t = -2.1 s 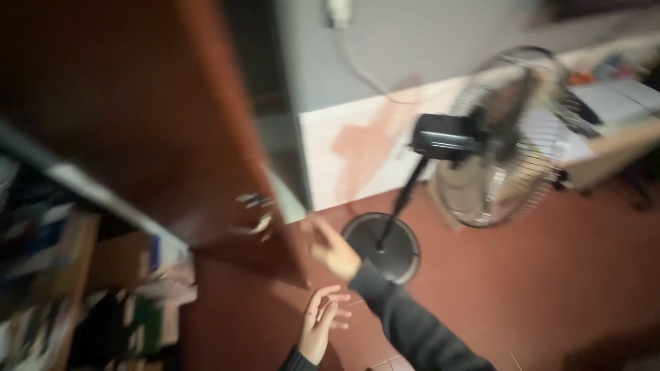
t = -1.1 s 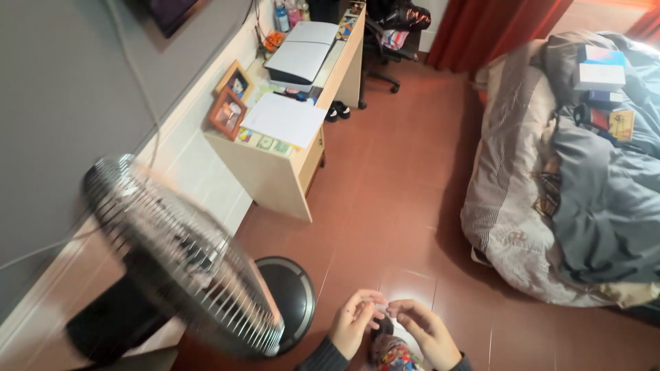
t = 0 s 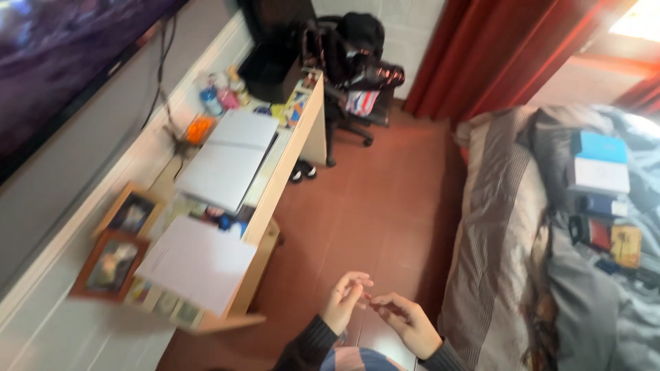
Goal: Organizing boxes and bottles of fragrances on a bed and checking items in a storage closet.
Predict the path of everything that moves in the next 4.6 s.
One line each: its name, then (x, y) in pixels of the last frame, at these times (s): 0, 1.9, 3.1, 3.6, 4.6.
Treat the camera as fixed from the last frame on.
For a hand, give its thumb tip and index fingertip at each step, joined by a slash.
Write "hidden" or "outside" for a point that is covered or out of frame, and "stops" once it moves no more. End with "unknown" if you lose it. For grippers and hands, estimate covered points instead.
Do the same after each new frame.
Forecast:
black plastic bin: (270, 70) (270, 70) (330, 94) (338, 91) (342, 97)
yellow spray bottle: (236, 82) (236, 82) (236, 82) (236, 82) (300, 122)
left hand: (360, 286)/(367, 279) (315, 156)/(308, 157) (335, 139)/(330, 145) (341, 141)/(337, 135) (299, 90)/(302, 90)
right hand: (384, 314)/(376, 306) (386, 111)/(383, 108) (379, 137)/(374, 130) (348, 134)/(355, 129) (362, 131)/(367, 124)

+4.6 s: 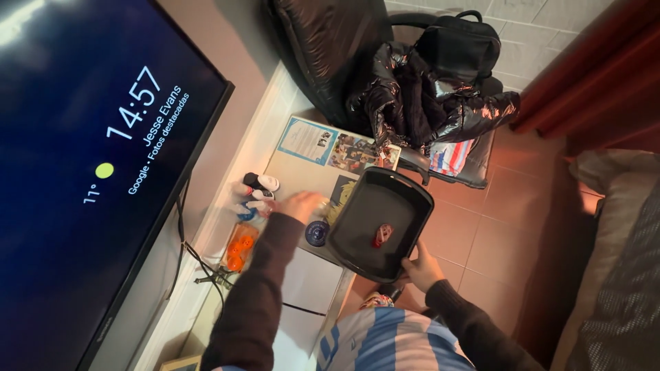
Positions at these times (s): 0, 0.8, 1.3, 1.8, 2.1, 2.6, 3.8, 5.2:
black plastic bin: (379, 224) (410, 231) (444, 256) (485, 336) outside outside outside outside
small red packet: (383, 235) (383, 235) (479, 320) (536, 370) outside outside outside outside
yellow spray bottle: (318, 209) (275, 201) hidden hidden hidden hidden hidden hidden
left hand: (316, 203)/(320, 199) (269, 191)/(269, 184) (455, 273)/(470, 261) (458, 328)/(469, 323) (551, 360)/(564, 353) (593, 364)/(587, 359) outside outside
right hand: (405, 261)/(412, 237) (432, 273)/(441, 251) (455, 313)/(475, 296) outside outside outside outside outside

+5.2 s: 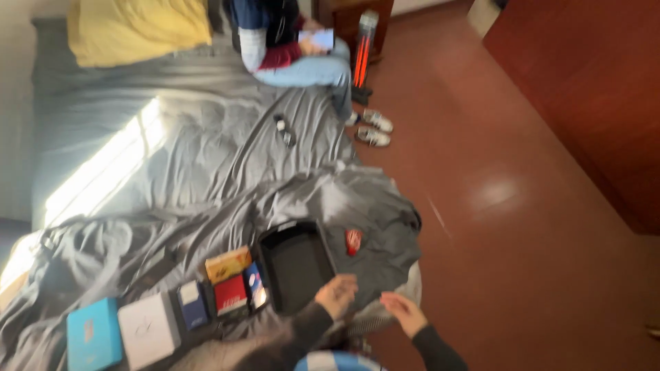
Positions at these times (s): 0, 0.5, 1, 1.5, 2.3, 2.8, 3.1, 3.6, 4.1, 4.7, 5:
left hand: (350, 287)/(354, 275) (368, 333)/(376, 323) outside outside outside outside outside outside outside outside outside
right hand: (388, 305)/(382, 296) (416, 355)/(410, 342) outside outside outside outside outside outside outside unknown

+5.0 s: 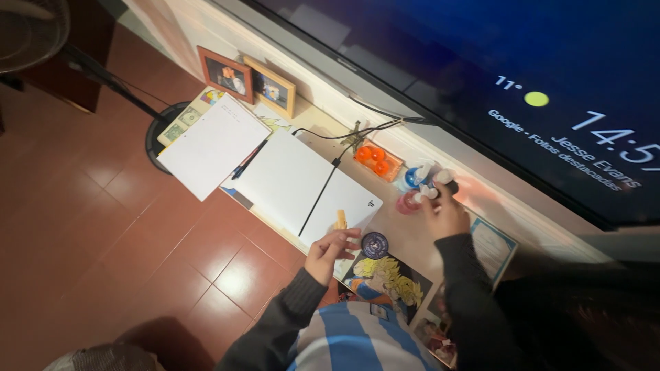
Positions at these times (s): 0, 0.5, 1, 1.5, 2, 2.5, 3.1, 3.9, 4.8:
yellow spray bottle: (341, 224) (321, 216) (321, 213) (318, 221) (326, 226) (332, 227) (323, 230) (304, 231) (242, 247)
pink spray bottle: (411, 201) (407, 210) (354, 255) (340, 255) (342, 264) (341, 263) (338, 264) (330, 266) (272, 265)
blue spray bottle: (416, 177) (416, 177) (416, 177) (416, 177) (421, 185) (415, 199) (359, 223) (340, 239) (280, 243)
left hand: (342, 234)/(358, 234) (317, 227)/(338, 212) (314, 233)/(338, 208) (308, 246)/(337, 221) (303, 245)/(343, 226) (313, 243)/(350, 229) (321, 243)/(348, 228) (320, 249)/(328, 250) (262, 258)/(273, 258)
right hand: (422, 197)/(430, 190) (415, 211)/(419, 205) (369, 257)/(372, 246) (372, 248)/(372, 236) (415, 197)/(420, 191) (426, 199)/(419, 198) (391, 239)/(356, 222) (350, 255)/(329, 245) (387, 240)/(380, 232)

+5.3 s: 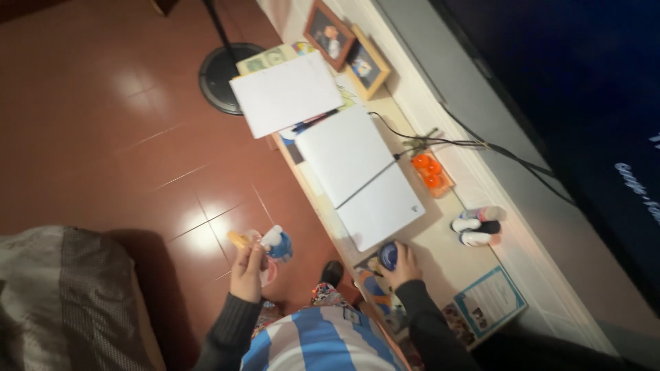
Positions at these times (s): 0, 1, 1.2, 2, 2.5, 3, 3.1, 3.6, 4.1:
yellow spray bottle: (241, 240) (129, 369) outside outside outside outside outside outside outside
pink spray bottle: (264, 271) hidden hidden outside outside outside outside outside outside
blue spray bottle: (277, 243) outside outside outside outside outside outside outside outside
round dark blue jar: (390, 255) outside outside outside outside outside outside outside outside
left hand: (257, 246)/(264, 240) outside outside outside outside outside outside outside outside
right hand: (379, 265)/(397, 239) outside/(142, 350) outside outside outside outside outside outside outside

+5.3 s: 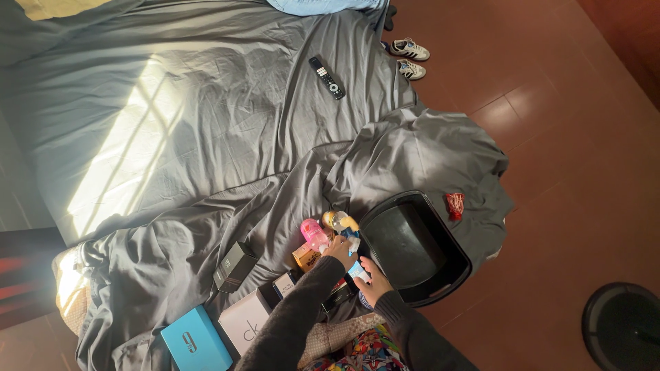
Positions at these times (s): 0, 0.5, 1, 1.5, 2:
yellow spray bottle: (339, 221) (354, 209) stops
left hand: (356, 255)/(351, 243) (360, 252)/(351, 241) (361, 253)/(356, 245) (363, 248)/(360, 245) (368, 258)/(364, 248)

